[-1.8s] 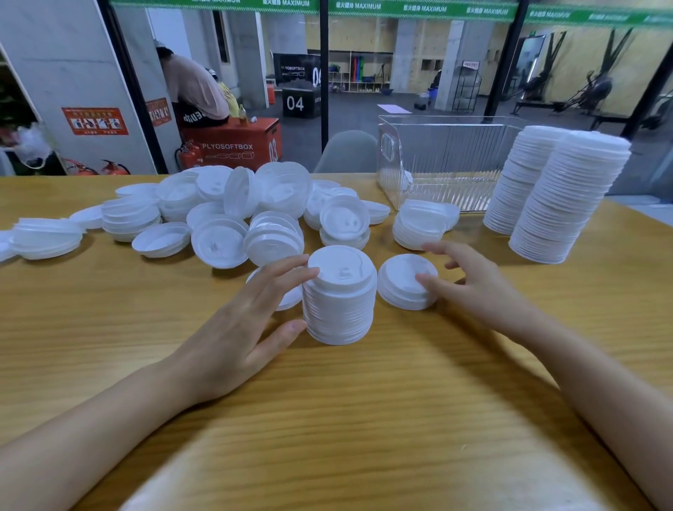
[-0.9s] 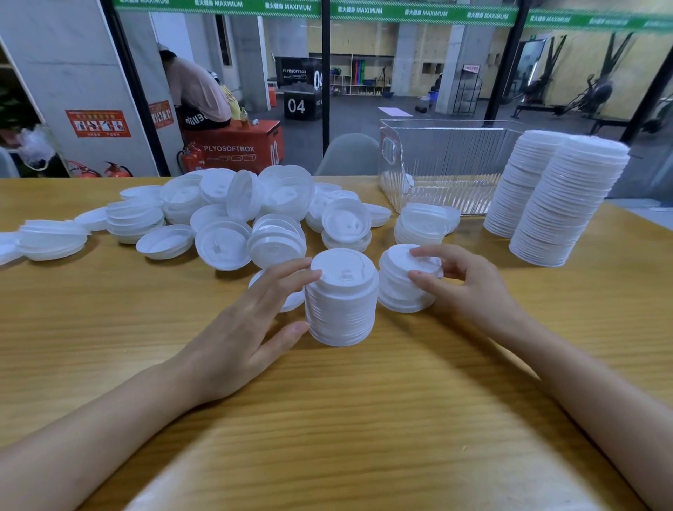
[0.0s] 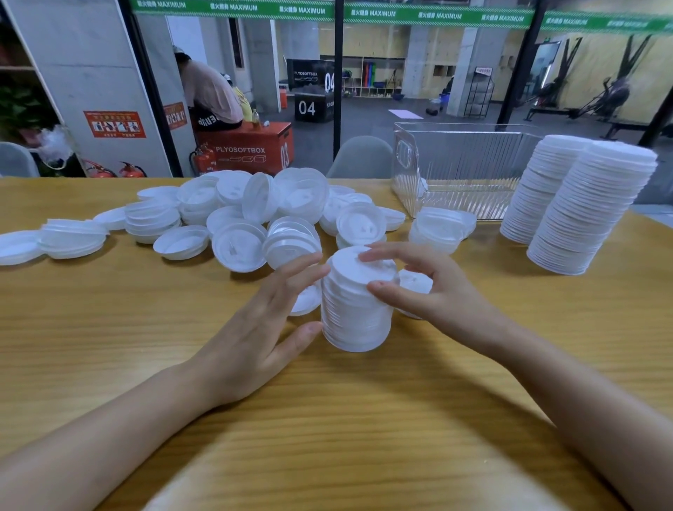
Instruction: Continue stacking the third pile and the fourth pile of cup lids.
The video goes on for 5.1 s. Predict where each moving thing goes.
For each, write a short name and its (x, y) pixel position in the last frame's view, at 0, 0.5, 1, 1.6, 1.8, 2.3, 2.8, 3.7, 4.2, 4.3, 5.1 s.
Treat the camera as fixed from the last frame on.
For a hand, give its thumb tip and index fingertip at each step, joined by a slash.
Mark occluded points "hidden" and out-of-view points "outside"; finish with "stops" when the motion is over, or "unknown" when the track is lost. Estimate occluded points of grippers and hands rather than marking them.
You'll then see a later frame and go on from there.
white plastic cup lid: (417, 287) (417, 287) (417, 287) (426, 273) (426, 264) (363, 264) (361, 268) (361, 268) hidden hidden hidden
white plastic cup lid: hidden hidden hidden hidden (422, 296) (422, 296) (422, 296) (424, 283) (365, 257) (362, 258) (363, 263)
left hand: (321, 321)/(331, 262) (322, 324)/(336, 270) (323, 324)/(337, 270) (322, 326)/(337, 273) (322, 326)/(337, 271) (320, 320)/(327, 260) (324, 326)/(339, 273) (325, 327)/(341, 271) (321, 324)/(326, 255) (321, 323)/(326, 257) (322, 324)/(336, 268)
right hand: (375, 288)/(361, 262) (382, 283)/(369, 241) (418, 311)/(413, 270) (425, 292)/(421, 270) (423, 282)/(423, 261) (370, 283)/(359, 258) (398, 270)/(384, 231) (421, 301)/(417, 272) (373, 282)/(363, 248) (371, 285)/(360, 249) (401, 257)/(396, 235)

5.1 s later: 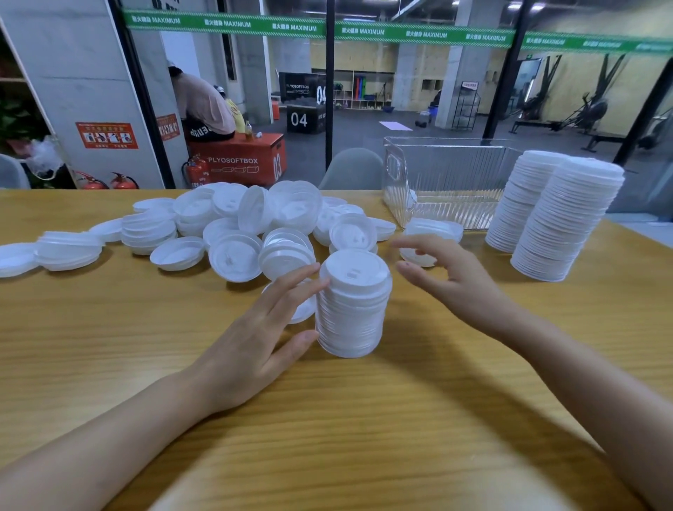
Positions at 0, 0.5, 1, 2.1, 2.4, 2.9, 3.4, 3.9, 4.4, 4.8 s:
white plastic cup lid: (428, 230) (428, 230) (418, 230) (354, 263) (356, 266) stops
white plastic cup lid: hidden hidden hidden hidden hidden hidden (420, 254) (411, 283) (412, 279) (415, 267)
right hand: (391, 266)/(387, 245) (414, 248)/(437, 204) (415, 247)/(416, 233) (369, 289)/(357, 263) (370, 295)/(360, 266) (415, 267)/(409, 254) (418, 262)/(419, 247) (429, 258)/(428, 245) (410, 298)/(406, 270) (415, 278)/(410, 262)

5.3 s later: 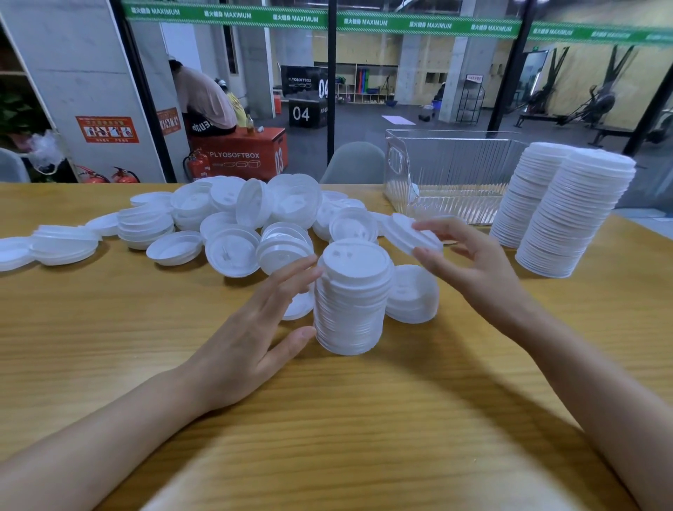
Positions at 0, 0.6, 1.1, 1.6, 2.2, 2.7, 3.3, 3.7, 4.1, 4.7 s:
white plastic cup lid: (412, 234) (355, 257) (354, 259) (354, 259) (354, 259) hidden hidden hidden hidden hidden
white plastic cup lid: (411, 286) (411, 286) (411, 286) (412, 272) (388, 230) (353, 255) (355, 254) (355, 254) (355, 254) hidden
white plastic cup lid: hidden hidden hidden hidden (410, 289) (410, 289) (410, 289) (415, 276) (416, 218) (355, 248)
right hand: (412, 253)/(409, 231) (361, 280)/(350, 247) (396, 279)/(397, 240) (407, 291)/(401, 266) (395, 253)/(390, 227) (363, 282)/(352, 244) (412, 312)/(401, 273) (414, 295)/(410, 273) (421, 231)/(420, 217) (368, 276)/(359, 243)

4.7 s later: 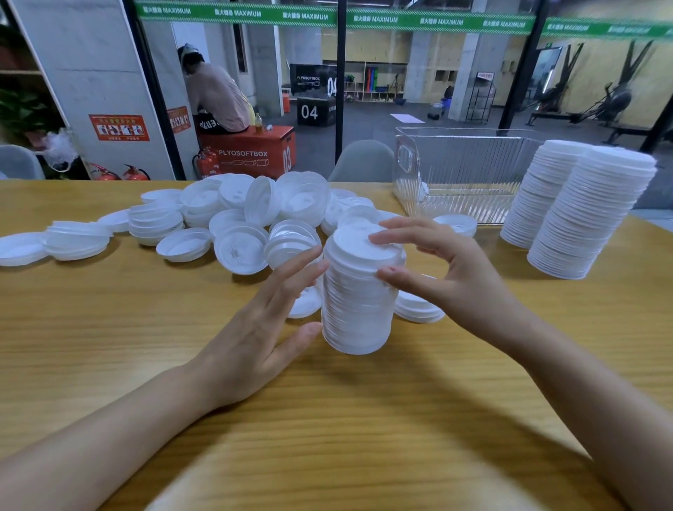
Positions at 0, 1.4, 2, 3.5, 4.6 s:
white plastic cup lid: (419, 298) (431, 228) (364, 240) (359, 246) hidden
white plastic cup lid: hidden (421, 300) (421, 300) (383, 218) (373, 227)
left hand: (322, 321)/(328, 259) (323, 326)/(330, 259) (322, 321)/(328, 256) (323, 320)/(331, 259) (339, 248)/(350, 218)
right hand: (378, 275)/(369, 241) (433, 249)/(430, 221) (376, 271)/(364, 236) (402, 246)/(390, 214) (384, 265)/(370, 229)

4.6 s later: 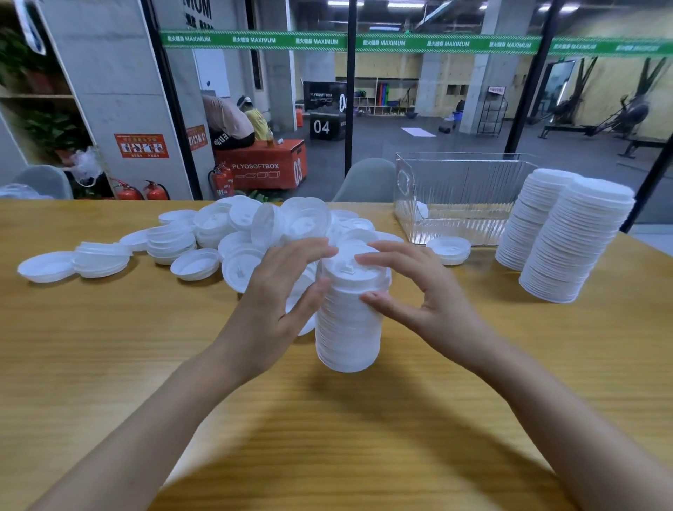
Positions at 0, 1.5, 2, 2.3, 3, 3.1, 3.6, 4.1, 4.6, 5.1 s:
white plastic cup lid: (448, 252) (448, 252) (408, 306) (413, 260) (351, 261) (351, 260) (353, 262) (353, 262) hidden hidden
white plastic cup lid: (448, 247) (448, 247) (448, 247) (448, 247) (448, 247) (448, 247) (448, 247) (407, 314) (360, 247) (357, 258)
left hand: (326, 278)/(337, 251) (326, 312)/(339, 271) (328, 312)/(338, 272) (324, 309)/(332, 259) (320, 309)/(327, 258) (321, 308)/(330, 260) (323, 308)/(329, 259) (320, 310)/(329, 261) (318, 309)/(315, 250) (316, 309)/(314, 249)
right hand: (366, 293)/(357, 259) (430, 285)/(424, 282) (402, 322)/(399, 290) (415, 272)/(418, 253) (357, 292)/(349, 259) (358, 293)/(349, 257) (402, 333)/(397, 291) (398, 330)/(399, 302) (367, 275)/(357, 244) (361, 287)/(353, 255)

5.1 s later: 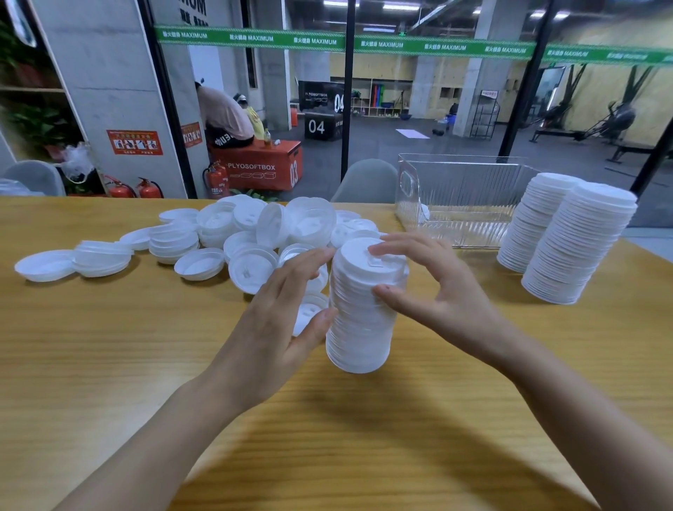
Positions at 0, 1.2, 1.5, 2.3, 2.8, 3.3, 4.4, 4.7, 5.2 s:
white plastic cup lid: (309, 316) (265, 311) (263, 327) (363, 243) (372, 253) (371, 255) (371, 255) (371, 255) hidden
white plastic cup lid: hidden (286, 300) (286, 300) (286, 300) (286, 300) (286, 300) (267, 309) (298, 247) (376, 246)
left hand: (334, 311)/(332, 250) (244, 295)/(245, 281) (279, 339)/(266, 308) (376, 274)/(363, 235) (387, 278)/(374, 243) (286, 308)/(274, 282) (283, 326)/(268, 300) (309, 261)/(289, 234) (387, 265)/(371, 228)
right hand: (379, 289)/(369, 256) (409, 308)/(398, 272) (408, 309)/(399, 272) (414, 304)/(416, 258) (413, 306)/(414, 258) (410, 307)/(410, 260) (409, 310)/(403, 266) (409, 309)/(411, 257) (413, 305)/(415, 253)

